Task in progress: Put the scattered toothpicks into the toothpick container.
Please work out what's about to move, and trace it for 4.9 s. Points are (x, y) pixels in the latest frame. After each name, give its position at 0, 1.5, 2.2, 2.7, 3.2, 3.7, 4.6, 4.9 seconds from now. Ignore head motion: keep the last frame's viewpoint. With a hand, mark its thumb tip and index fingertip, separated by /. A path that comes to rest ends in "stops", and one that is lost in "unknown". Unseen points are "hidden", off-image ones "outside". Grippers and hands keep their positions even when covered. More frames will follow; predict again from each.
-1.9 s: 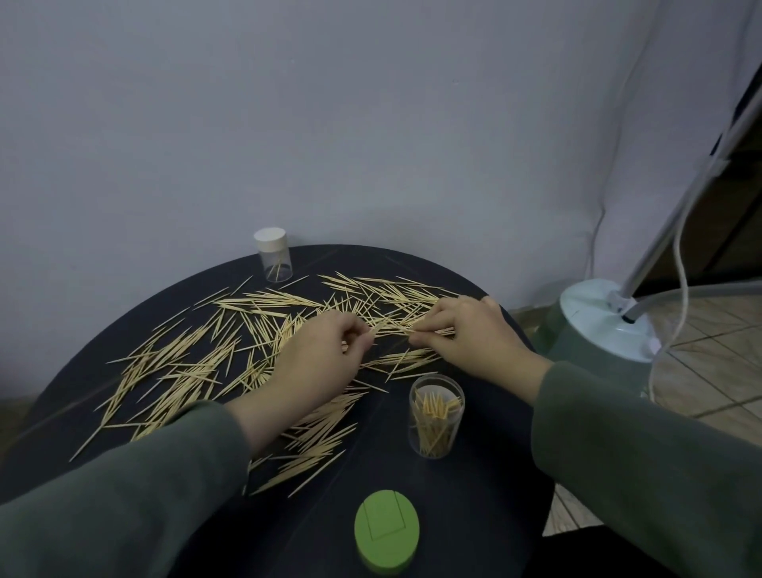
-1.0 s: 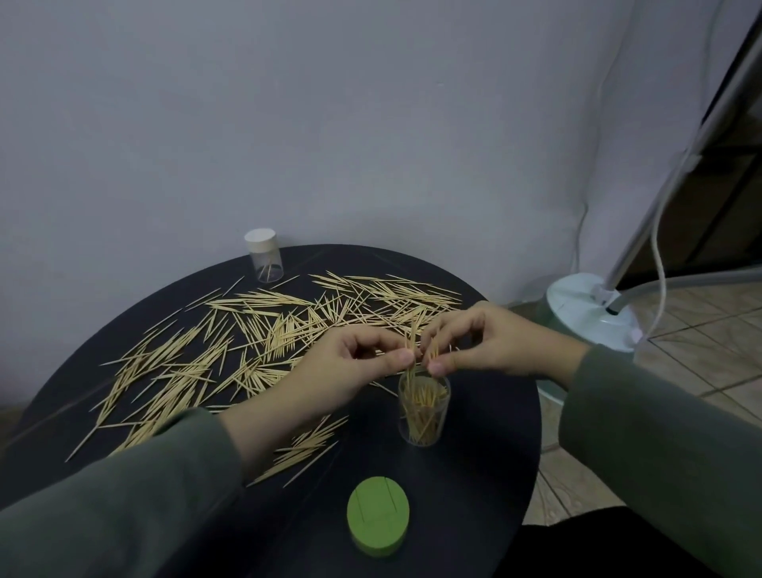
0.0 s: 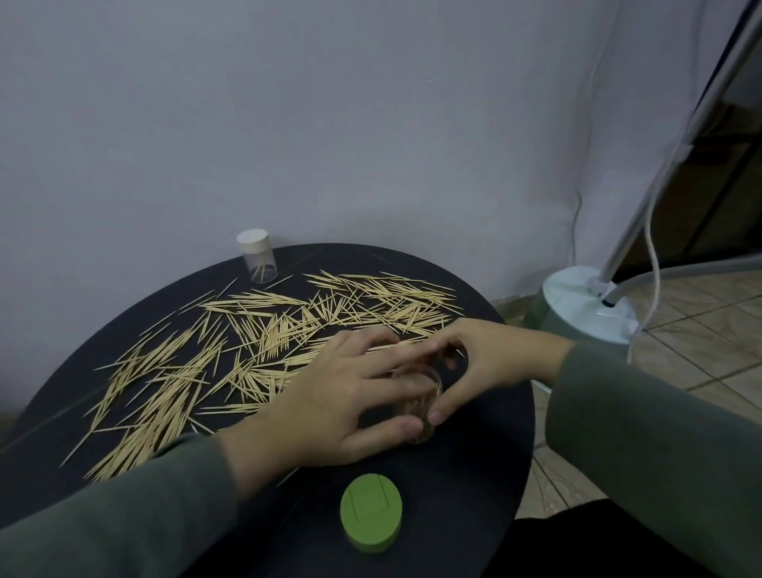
small bunch of wooden toothpicks: hidden (369, 352) (373, 339) (397, 298) (409, 349) (409, 369) hidden hidden
left hand: (418, 412)/(431, 378) (355, 346)/(353, 338) (350, 332)/(350, 328) (356, 305)/(361, 306) (401, 339)/(409, 338) (415, 368)/(415, 357) (406, 399)/(408, 359) (416, 415)/(423, 380)
right hand: (425, 419)/(404, 381) (380, 340)/(374, 330) (392, 329)/(390, 329) (394, 311)/(393, 311) (412, 369)/(406, 364) (432, 393)/(407, 355) (428, 412)/(397, 367) (428, 412)/(401, 373)

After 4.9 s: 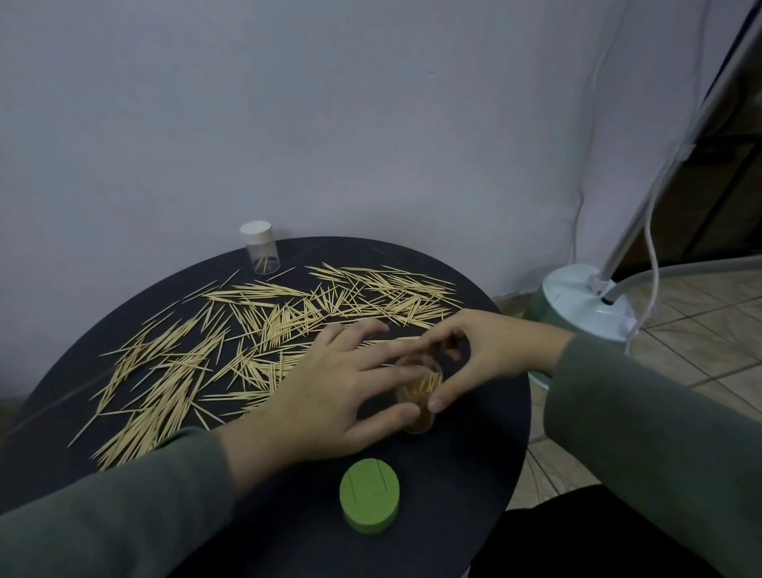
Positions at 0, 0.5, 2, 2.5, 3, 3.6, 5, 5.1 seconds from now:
small bunch of wooden toothpicks: hidden (408, 312) (408, 312) (394, 313) (390, 316) (391, 321) (412, 300) (405, 305)
left hand: (415, 402)/(423, 369) (408, 393)/(416, 371) (393, 337)/(394, 328) (374, 328)/(375, 327) (378, 329)/(379, 325) (377, 332)/(390, 319) (396, 316)/(407, 310) (399, 325)/(410, 317)
right hand: (427, 400)/(401, 362) (428, 398)/(397, 358) (451, 319)/(446, 316) (399, 339)/(404, 302) (410, 323)/(402, 303) (407, 320)/(400, 315) (428, 304)/(417, 300) (424, 312)/(410, 306)

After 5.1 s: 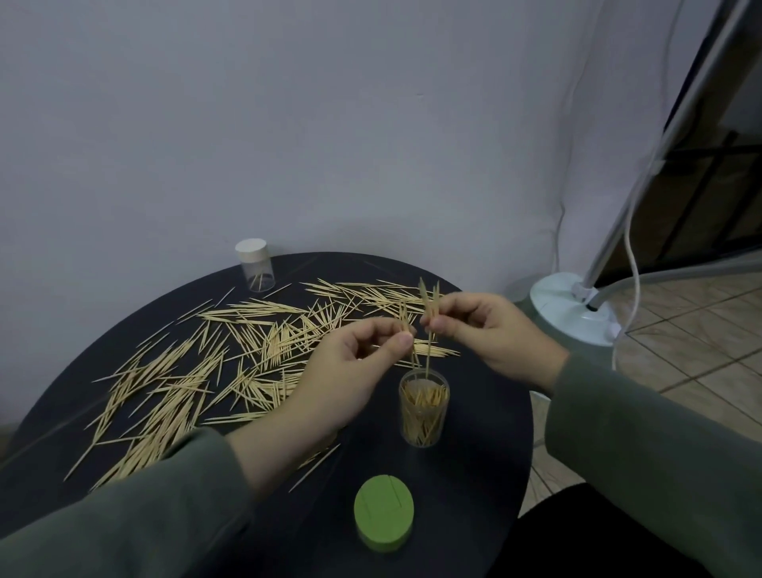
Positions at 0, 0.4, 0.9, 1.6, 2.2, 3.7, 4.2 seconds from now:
small bunch of wooden toothpicks: (424, 324) (418, 361) (420, 370) hidden hidden hidden hidden
left hand: (406, 341)/(416, 332) (407, 370)/(414, 365) (422, 365)/(429, 349) (414, 399)/(420, 342) (431, 427)/(438, 373) (417, 406)/(427, 380) (382, 364)/(382, 325)
right hand: (430, 327)/(416, 322) (424, 365)/(411, 362) (414, 377)/(407, 376) (429, 427)/(406, 373) (424, 423)/(419, 393) (430, 425)/(402, 383) (415, 362)/(406, 324)

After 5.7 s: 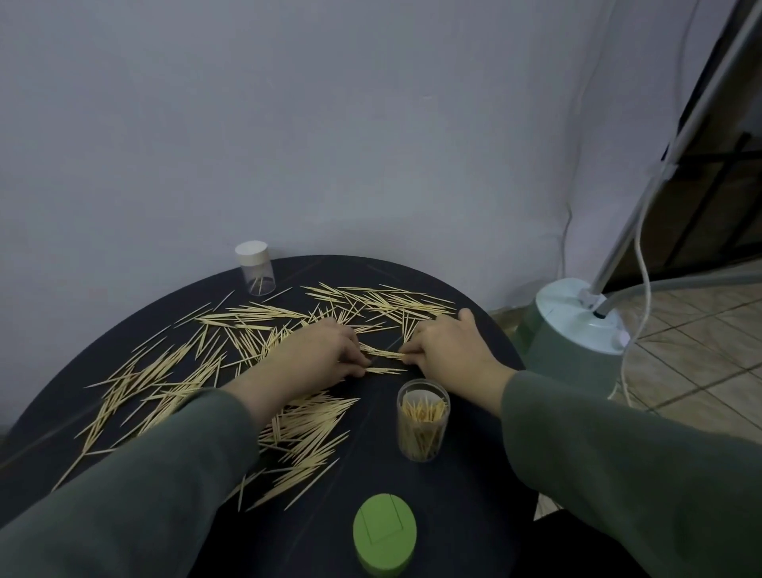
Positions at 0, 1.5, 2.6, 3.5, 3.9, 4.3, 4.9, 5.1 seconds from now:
small bunch of wooden toothpicks: (383, 354) (390, 343) (417, 373) hidden hidden hidden hidden hidden
left hand: (367, 365)/(377, 353) (373, 343)/(373, 341) (409, 355)/(420, 352) (407, 374)/(416, 328) (436, 431)/(450, 387) (407, 418)/(418, 384) (425, 428)/(435, 393) (402, 377)/(423, 357)
right hand: (399, 349)/(394, 342) (397, 335)/(394, 335) (422, 366)/(414, 362) (438, 436)/(409, 383) (431, 438)/(407, 399) (433, 441)/(404, 395) (437, 439)/(404, 394) (443, 438)/(407, 392)

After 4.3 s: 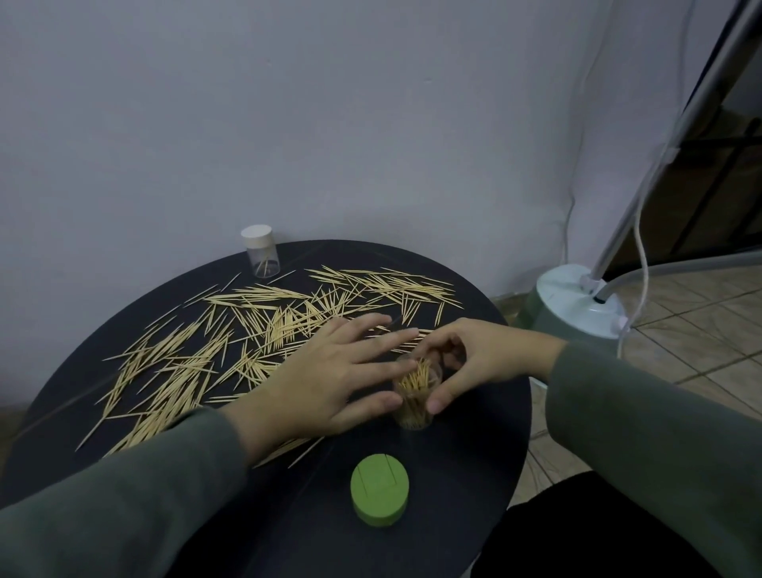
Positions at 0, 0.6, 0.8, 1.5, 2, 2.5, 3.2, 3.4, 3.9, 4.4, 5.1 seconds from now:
small bunch of wooden toothpicks: hidden hidden hidden (400, 337) (399, 339) (396, 338) (393, 308) (397, 294) (415, 350) hidden hidden
left hand: (402, 386)/(414, 356) (418, 394)/(429, 364) (396, 345)/(418, 330) (389, 336)/(391, 311) (388, 329)/(386, 320) (379, 329)/(375, 319) (383, 307)/(384, 309) (391, 292)/(397, 291) (418, 354)/(414, 350) (419, 378)/(416, 315) (406, 356)/(410, 356)
right hand: (426, 407)/(400, 368) (430, 406)/(401, 366) (437, 407)/(404, 366) (415, 333)/(411, 322) (413, 329)/(407, 323) (413, 332)/(419, 325) (412, 310)/(408, 314) (409, 294)/(406, 294) (413, 343)/(406, 340) (422, 376)/(413, 338) (418, 404)/(396, 366)

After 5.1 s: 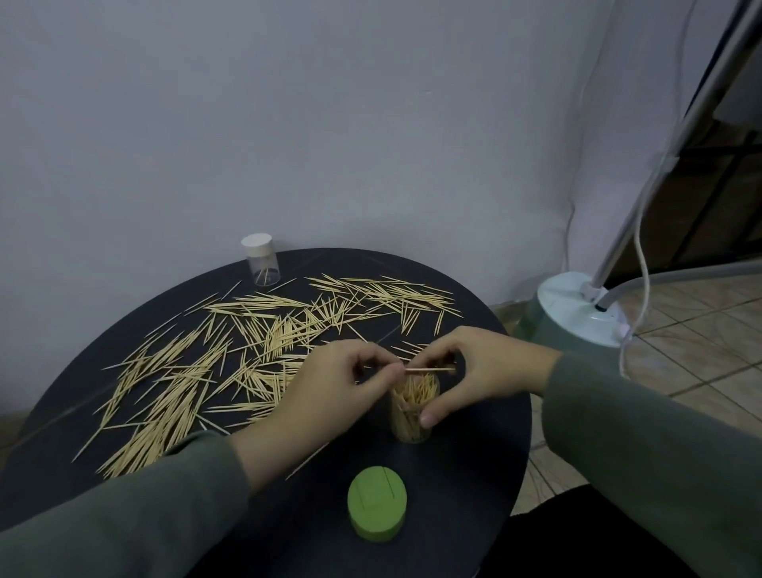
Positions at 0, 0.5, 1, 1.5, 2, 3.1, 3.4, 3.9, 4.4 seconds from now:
bundle of wooden toothpicks: (385, 292) (385, 292) (385, 292) (385, 292) (385, 292) (413, 292) (419, 293) (408, 319) (400, 339)
left hand: (404, 366)/(408, 367) (442, 362)/(447, 349) (414, 335)/(433, 334) (423, 377)/(421, 366) (430, 403)/(447, 384) (409, 282)/(398, 261) (419, 280)/(411, 273) (398, 310)/(400, 302) (399, 366)/(384, 324)
right hand: (416, 415)/(395, 377) (412, 420)/(414, 389) (412, 420)/(398, 382) (413, 415)/(400, 378) (416, 412)/(407, 383) (422, 289)/(434, 286) (422, 284)/(429, 289) (417, 310)/(410, 313) (405, 368)/(406, 332)

